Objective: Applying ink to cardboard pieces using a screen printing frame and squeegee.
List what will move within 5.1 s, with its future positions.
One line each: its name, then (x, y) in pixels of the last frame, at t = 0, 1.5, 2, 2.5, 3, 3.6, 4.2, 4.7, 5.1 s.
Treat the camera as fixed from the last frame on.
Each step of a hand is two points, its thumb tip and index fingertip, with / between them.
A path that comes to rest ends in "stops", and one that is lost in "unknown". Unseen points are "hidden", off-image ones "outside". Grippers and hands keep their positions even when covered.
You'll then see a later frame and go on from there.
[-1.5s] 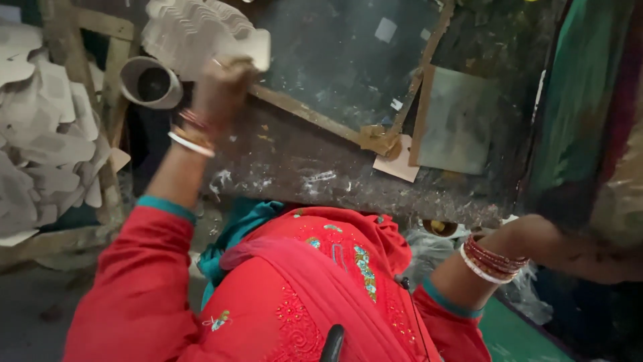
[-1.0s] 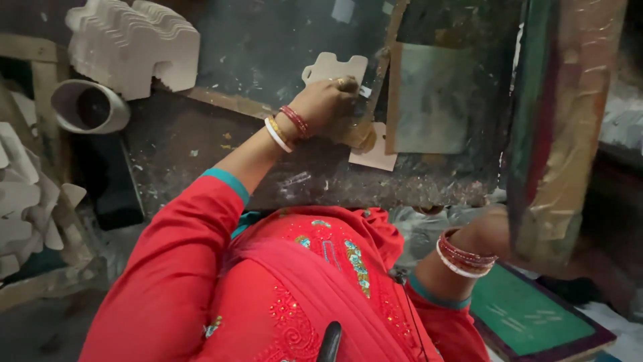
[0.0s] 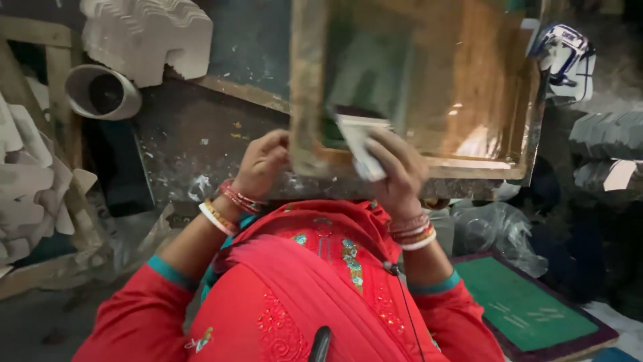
wooden screen printing frame: (417, 80) (494, 68) (533, 55) (525, 34) (524, 67) (512, 102) (429, 72) (417, 81) (417, 88)
flat hand squeegee: (360, 139) (551, 146) (600, 165) (583, 148) (592, 166) (576, 173) (383, 128) (338, 52) (339, 142)
die-cut cardboard piece: hidden hidden hidden hidden (268, 67) (347, 75) hidden hidden hidden
left hand: (305, 159)/(307, 147) (322, 86)/(325, 79) (341, 57)/(335, 42) (229, 23)/(218, 11) (277, 98)/(280, 89) (357, 109)/(362, 104) (328, 155)/(323, 146) (303, 171)/(276, 152) (301, 174)/(276, 154)
right hand: (378, 154)/(381, 139) (515, 165)/(526, 159) (531, 178)/(566, 182) (566, 177)/(574, 170) (557, 186)/(587, 187) (526, 178)/(554, 191) (399, 148)/(396, 132) (350, 68)/(343, 53) (343, 162)/(332, 143)

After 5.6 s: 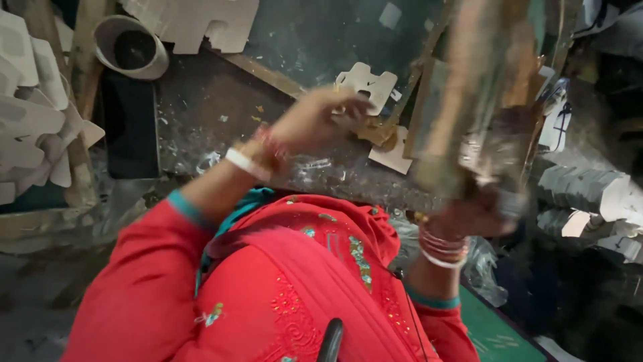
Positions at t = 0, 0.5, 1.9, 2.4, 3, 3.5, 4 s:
wooden screen printing frame: (477, 90) (551, 89) (523, 126) (516, 108) (517, 115) (444, 83) (436, 79)
flat hand squeegee: (505, 161) (583, 200) (570, 192) (550, 160) (557, 166) (372, 124) (368, 68)
left hand: (351, 125)/(363, 107) (319, 1)/(307, 2) (372, 115)/(370, 113) (376, 122)/(380, 115) (374, 113)/(377, 108) (325, 137)/(317, 130) (319, 154)/(299, 133)
right hand: (508, 204)/(515, 176) (531, 229)/(557, 217) (552, 220)/(567, 210) (540, 187)/(553, 182) (546, 198)/(557, 190) (385, 139)/(392, 119) (378, 84)/(374, 68)

